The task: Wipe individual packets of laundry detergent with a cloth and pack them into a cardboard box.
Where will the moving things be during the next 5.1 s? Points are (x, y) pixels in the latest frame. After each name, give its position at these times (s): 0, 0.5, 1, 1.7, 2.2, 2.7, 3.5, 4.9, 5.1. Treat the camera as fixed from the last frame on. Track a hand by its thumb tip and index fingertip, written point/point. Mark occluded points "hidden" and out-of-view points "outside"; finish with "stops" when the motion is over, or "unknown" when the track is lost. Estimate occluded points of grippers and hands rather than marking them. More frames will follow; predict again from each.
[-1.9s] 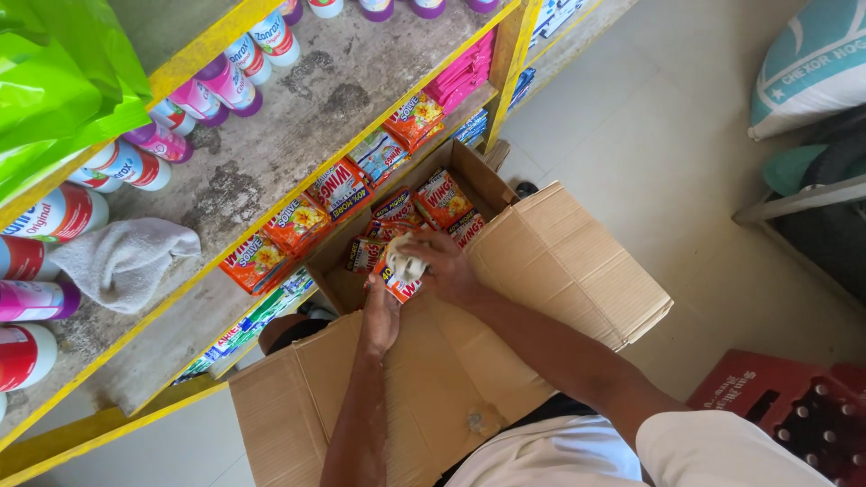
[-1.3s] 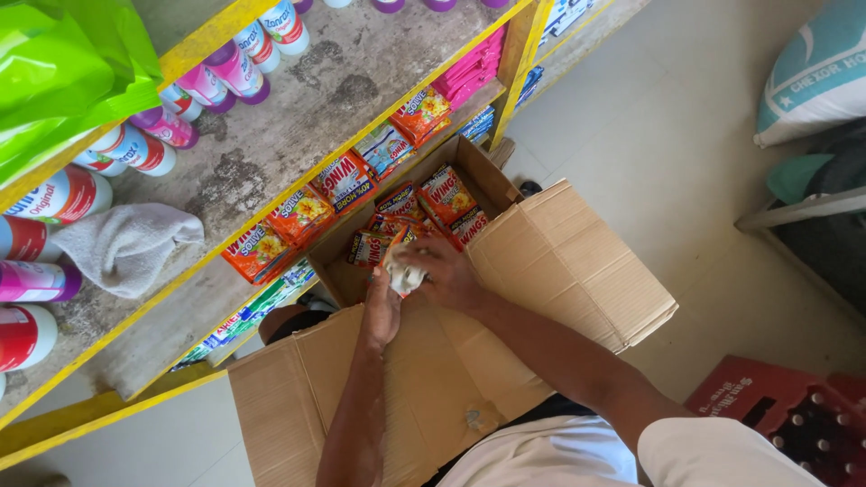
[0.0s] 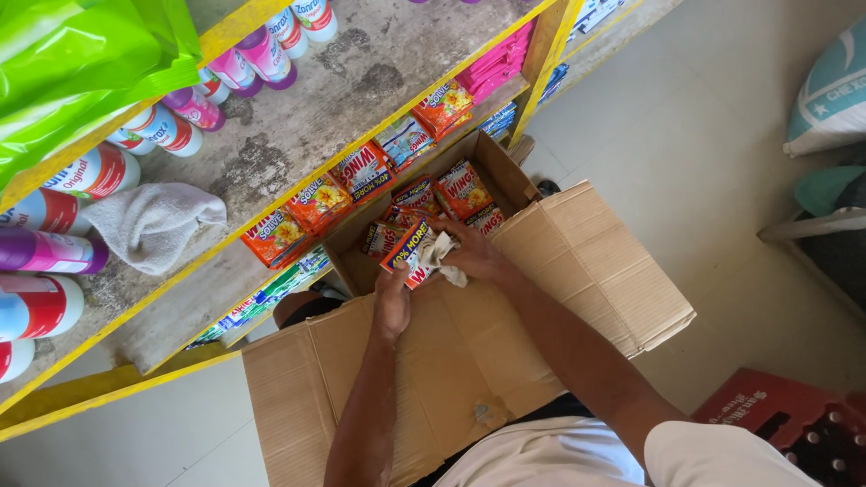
orange Wings detergent packet bundle: (410, 254) (413, 250) (400, 250) (402, 240) (405, 249) (387, 243) (399, 243) (405, 254) (399, 243)
small crumpled white cloth: (438, 257) (449, 251) (434, 233) (411, 279) (420, 264) (425, 252) (439, 258) (423, 247) (408, 280)
left hand: (402, 260)/(410, 247) (435, 267)/(433, 260) (400, 259)/(401, 240) (382, 266)/(413, 249) (380, 261)/(413, 240) (356, 263)/(383, 237) (401, 266)/(396, 245) (373, 266)/(401, 242) (371, 267)/(400, 246)
right hand: (440, 262)/(432, 226) (446, 254)/(438, 222) (432, 241)/(437, 211) (407, 283)/(402, 262) (411, 271)/(411, 252) (425, 250)/(421, 229) (437, 261)/(428, 219) (418, 255)/(421, 227) (407, 289)/(402, 261)

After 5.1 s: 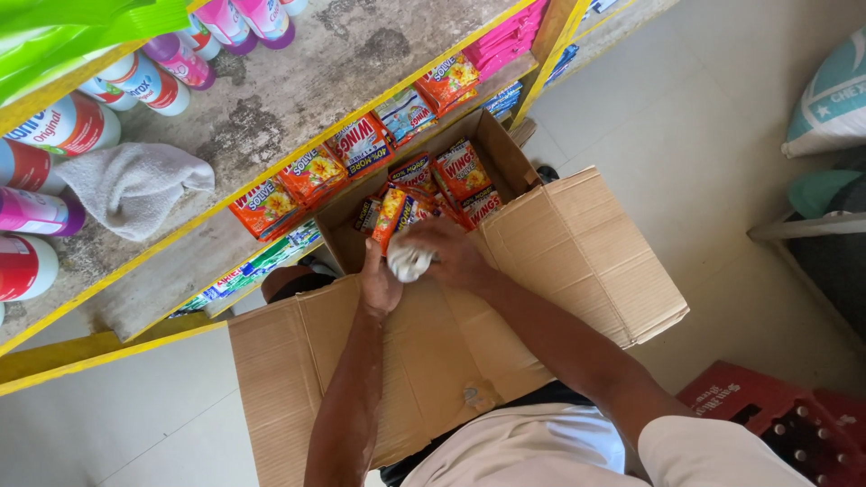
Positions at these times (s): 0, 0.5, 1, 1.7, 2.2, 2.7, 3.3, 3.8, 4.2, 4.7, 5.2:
orange Wings detergent packet bundle: (399, 222) (397, 228) (380, 229) (397, 229) (401, 225) (408, 220) (390, 217) (399, 215) (410, 232) (410, 229) (408, 224)
small crumpled white cloth: (409, 260) (417, 244) (425, 247) (442, 215) (410, 256) (411, 249) (396, 255) (401, 254) (432, 218) (439, 216) (425, 226)
left hand: (370, 245)/(399, 226) (363, 242)/(392, 221) (339, 247)/(361, 221) (378, 234)/(393, 229) (370, 243)/(397, 230) (381, 233)/(405, 226) (369, 235)/(387, 226) (375, 235)/(402, 225) (391, 239)/(413, 223) (388, 242)/(411, 226) (381, 239)/(404, 223)
right hand: (408, 268)/(404, 240) (413, 250)/(414, 224) (421, 254)/(414, 198) (439, 225)/(444, 191) (412, 267)/(399, 241) (409, 257)/(407, 234) (397, 260)/(392, 237) (397, 267)/(391, 236) (429, 226)/(430, 201) (431, 219)/(436, 193) (421, 237)/(418, 217)

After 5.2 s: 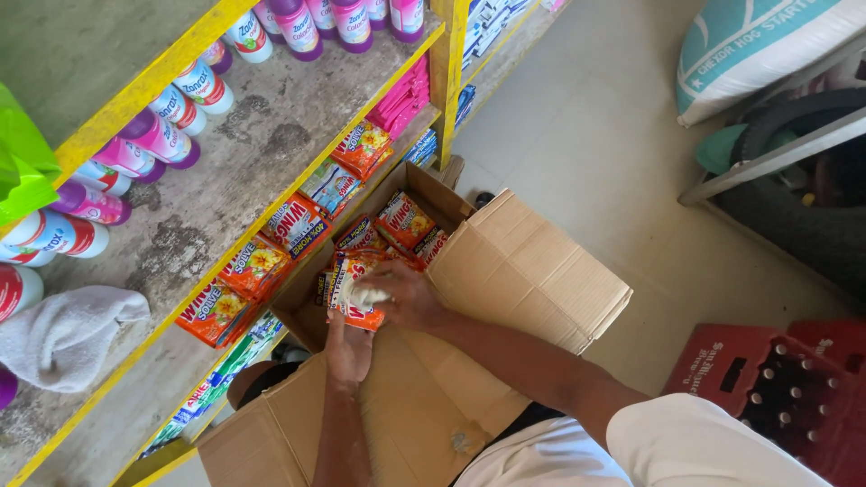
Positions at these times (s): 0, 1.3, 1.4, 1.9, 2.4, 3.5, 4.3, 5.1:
small crumpled white cloth: (365, 291) (376, 298) (377, 296) (377, 298) (363, 305) (386, 262) (357, 302) (351, 308)
right hand: (365, 302)/(356, 284) (378, 296)/(369, 282) (380, 296)/(370, 284) (385, 304)/(373, 272) (364, 309)/(354, 294) (392, 253)/(387, 254) (381, 305)/(352, 291) (355, 329)/(340, 306)

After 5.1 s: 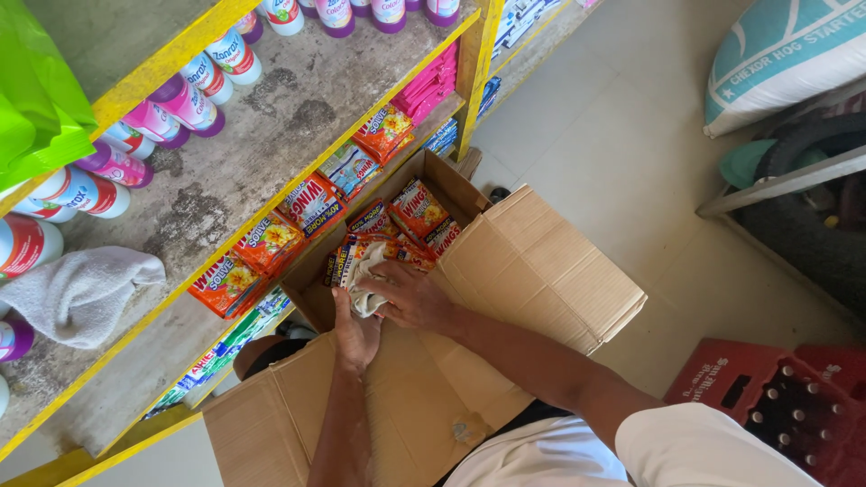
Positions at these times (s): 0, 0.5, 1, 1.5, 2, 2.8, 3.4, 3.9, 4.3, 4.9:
orange Wings detergent packet bundle: (360, 268) (369, 277) stops
small crumpled white cloth: (367, 284) (383, 272) (373, 276) (379, 282) (381, 300) (389, 265) (386, 261) (394, 258) stops
left hand: (332, 289)/(362, 270) (340, 286)/(365, 266) (335, 287)/(361, 267) (341, 288)/(361, 269) (341, 291)/(363, 271) (359, 290)/(372, 278) (360, 288)/(378, 272) (366, 292)/(377, 271) stops
right hand: (369, 305)/(356, 281) (400, 270)/(384, 260) (371, 302)/(374, 281) (377, 297)/(379, 276) (375, 307)/(377, 291) (382, 273)/(382, 245) (382, 276)/(379, 245) (395, 267)/(389, 241) (385, 271)/(382, 246) (389, 272)/(385, 240)

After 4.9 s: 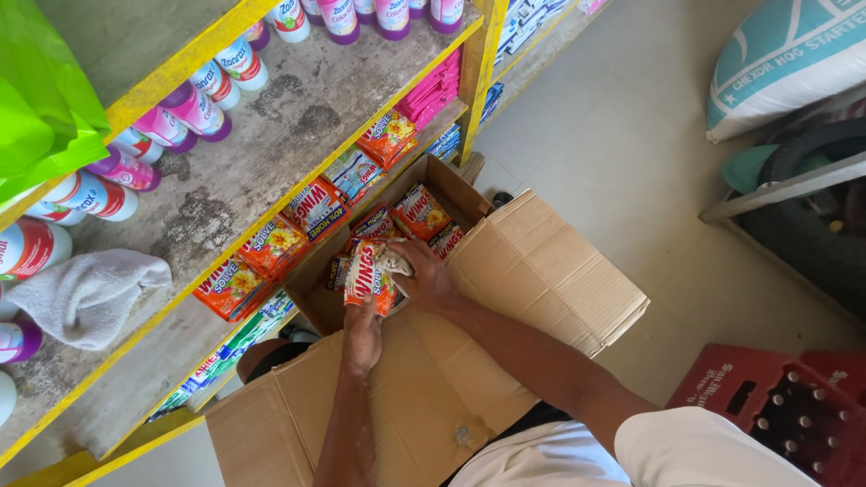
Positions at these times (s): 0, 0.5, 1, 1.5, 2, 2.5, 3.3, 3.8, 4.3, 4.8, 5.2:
orange Wings detergent packet bundle: (369, 277) (366, 280) (351, 280) (360, 279) (367, 280) (364, 278) (365, 280) (370, 276) (361, 275) stops
small crumpled white cloth: (395, 261) (391, 265) (382, 284) (382, 281) (383, 279) (399, 277) (396, 279) (382, 304) (375, 305) stops
left hand: (371, 298)/(370, 281) (376, 297)/(371, 279) (329, 288)/(352, 275) (351, 286)/(364, 279) (354, 290)/(373, 273) (383, 296)/(376, 275) (360, 291)/(371, 270) (366, 301)/(379, 280) (365, 302)/(366, 282) (358, 298)/(360, 279) (358, 298)/(362, 282)
right hand: (391, 273)/(387, 241) (388, 278)/(385, 245) (379, 298)/(373, 270) (377, 296)/(374, 266) (383, 292)/(373, 264) (389, 271)/(387, 251) (389, 272)/(387, 253) (375, 315)/(364, 284) (370, 317)/(360, 289) stops

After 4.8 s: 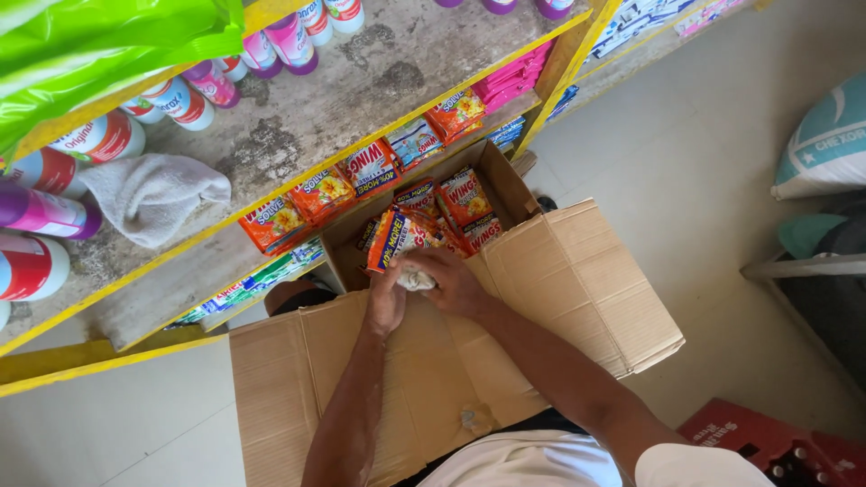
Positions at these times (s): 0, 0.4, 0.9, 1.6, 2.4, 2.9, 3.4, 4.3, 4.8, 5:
orange Wings detergent packet bundle: (399, 241) (405, 238) (405, 242) (412, 249) (413, 257) (411, 256) (413, 251) (416, 254) (415, 254) (420, 247)
small crumpled white cloth: (414, 277) (418, 278) (446, 268) (436, 252) (432, 256) (433, 258) (428, 265) (436, 262) (444, 254) (437, 283)
left hand: (397, 263)/(401, 245) (399, 262)/(405, 249) (418, 267)/(412, 242) (409, 259)/(411, 245) (391, 261)/(410, 242) (398, 261)/(413, 241) (402, 263)/(420, 245) (411, 265)/(422, 253) (415, 262)/(418, 250) (415, 264)/(426, 255)
right hand: (412, 283)/(403, 257) (413, 288)/(405, 259) (438, 266)/(434, 250) (427, 266)/(430, 236) (427, 261)/(425, 232) (426, 272)/(426, 239) (423, 270)/(421, 246) (428, 267)/(428, 240) (441, 259)/(439, 229) (440, 304)/(423, 262)

